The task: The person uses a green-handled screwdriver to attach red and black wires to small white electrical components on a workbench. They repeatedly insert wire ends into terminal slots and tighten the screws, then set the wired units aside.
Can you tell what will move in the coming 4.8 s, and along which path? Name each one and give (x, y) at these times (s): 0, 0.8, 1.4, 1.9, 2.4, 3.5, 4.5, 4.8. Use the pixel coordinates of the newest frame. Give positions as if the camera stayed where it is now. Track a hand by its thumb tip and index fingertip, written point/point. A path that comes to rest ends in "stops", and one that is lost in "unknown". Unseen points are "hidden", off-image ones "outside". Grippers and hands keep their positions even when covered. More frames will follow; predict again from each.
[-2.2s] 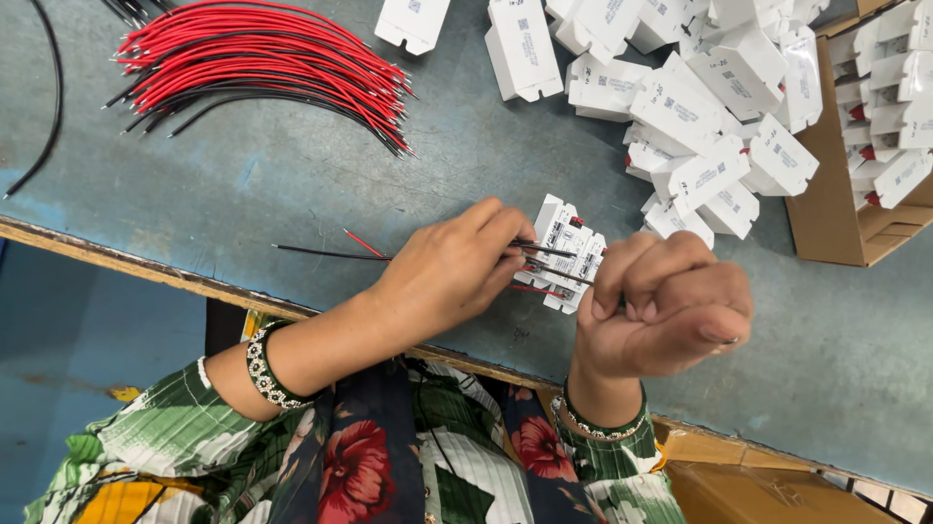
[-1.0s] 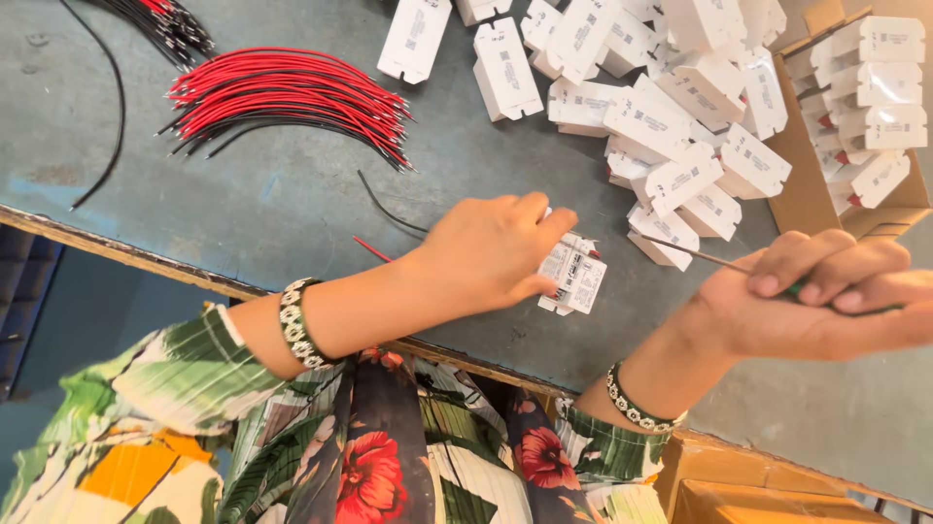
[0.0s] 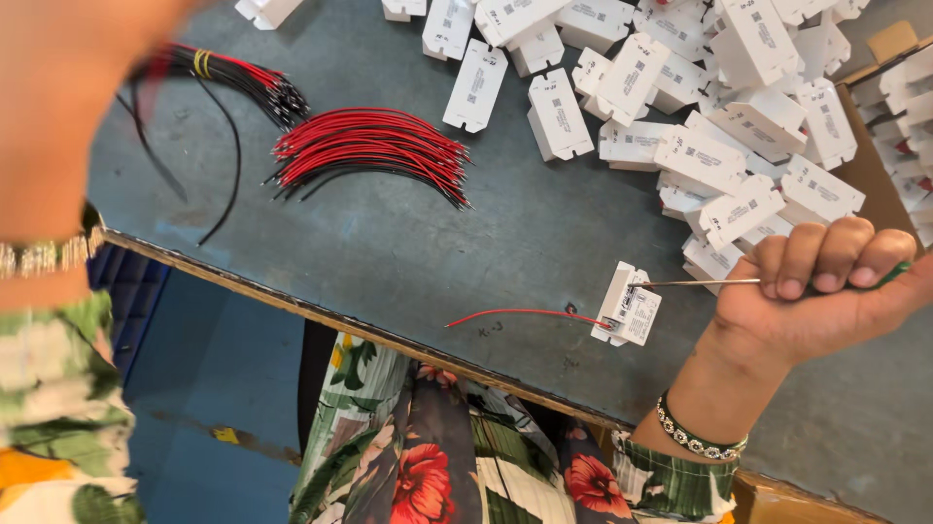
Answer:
green-handled screwdriver: (765, 281) (813, 300) (739, 293) (657, 300) (621, 293) (603, 309) (591, 305) (597, 294)
small bunch of black wires: (143, 131) (505, 302) (431, 307) (413, 301) (400, 295) (409, 306) (421, 293) (428, 286)
left hand: (334, 84)/outside (566, 321)/(594, 296) (513, 341)/(512, 280) (494, 306)/(488, 294) (494, 303)/(487, 291) (503, 324)/(488, 305) (511, 311)/(499, 292) (521, 303)/(509, 284)
right hand: outside/(852, 290) outside/(898, 316) (918, 272)/(813, 300) (817, 267)/(725, 293) (806, 267)/(702, 292) (770, 319)/(676, 314) (656, 332)/(628, 313) (666, 327)/(636, 310)

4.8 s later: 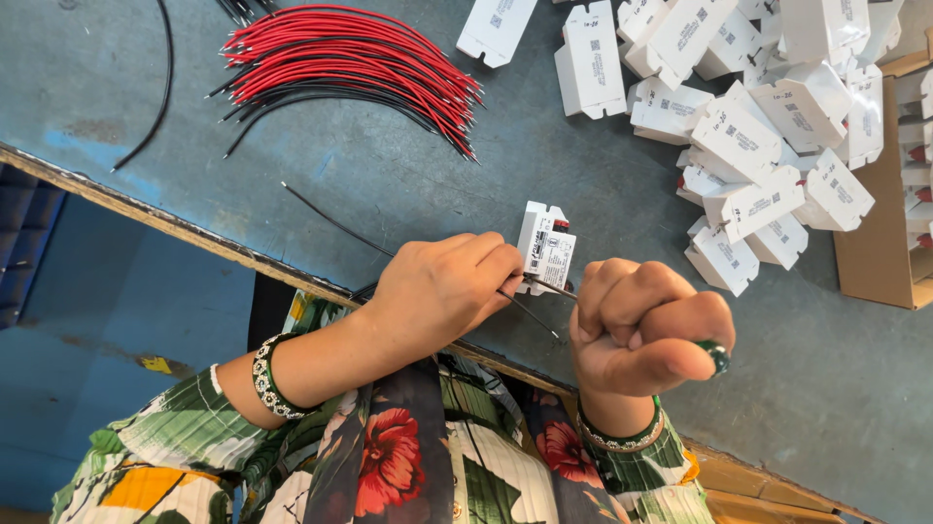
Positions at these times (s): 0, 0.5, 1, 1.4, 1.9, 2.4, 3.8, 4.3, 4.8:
green-handled screwdriver: (620, 311) (651, 293) (549, 281) (549, 286) (586, 279) (676, 255) (589, 272) (690, 244) (684, 244)
white electrical component with wires: (547, 249) (547, 249) (494, 253) (497, 253) (508, 283) (518, 279) (518, 279) (486, 212) outside
small bunch of black wires: (415, 265) (367, 219) (337, 178) (317, 147) (436, 129) (408, 59) (566, 155) (757, 171) (762, 169)
left hand: (517, 292)/(507, 272) (433, 190)/(437, 196) (401, 133)/(424, 140) (370, 68)/(389, 76) outside outside (596, 95)/(625, 92) (476, 265)/(516, 183) outside
right hand: (703, 369)/(654, 328) (829, 308)/(735, 299) (485, 270)/(499, 244) (484, 303)/(489, 280) (513, 271)/(516, 242) (629, 221)/(612, 218) (551, 236)/(550, 228) (739, 189)/(691, 186) (734, 195)/(692, 183)

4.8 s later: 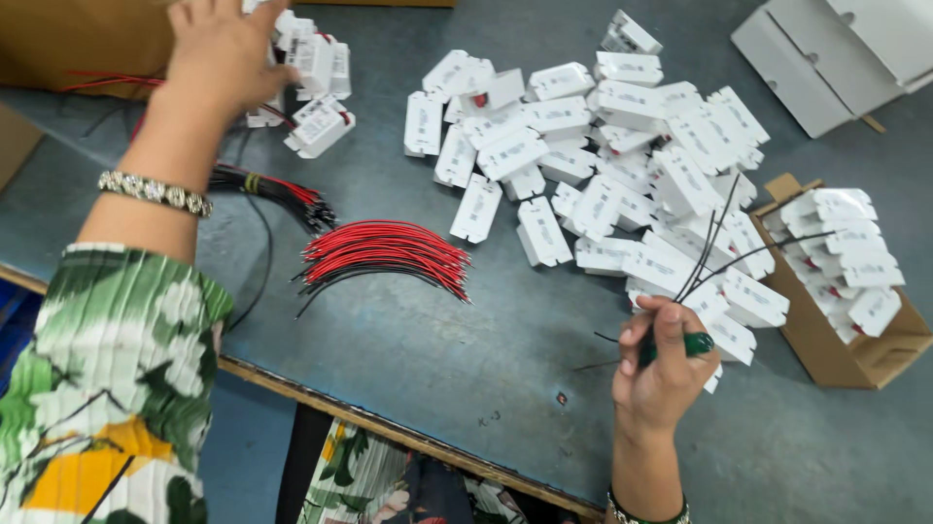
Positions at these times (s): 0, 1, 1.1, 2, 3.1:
green-handled screwdriver: (653, 352) (671, 365) (667, 363) (664, 357) (703, 378)
small bunch of black wires: (690, 288) (716, 303) (713, 300) (704, 291) (759, 321)
group of three white electrical components: (466, 80) (466, 80) (466, 80) (474, 89) (500, 367)
left hand: (301, 74)/outside (516, 93)/(511, 72) (520, 90)/(500, 68) (517, 105)/(523, 83) (478, 338)/(561, 358)
right hand: (675, 309)/(645, 305) (712, 321)/(674, 314) (709, 320)/(669, 313) (703, 308)/(669, 305) (768, 336)/(728, 329)

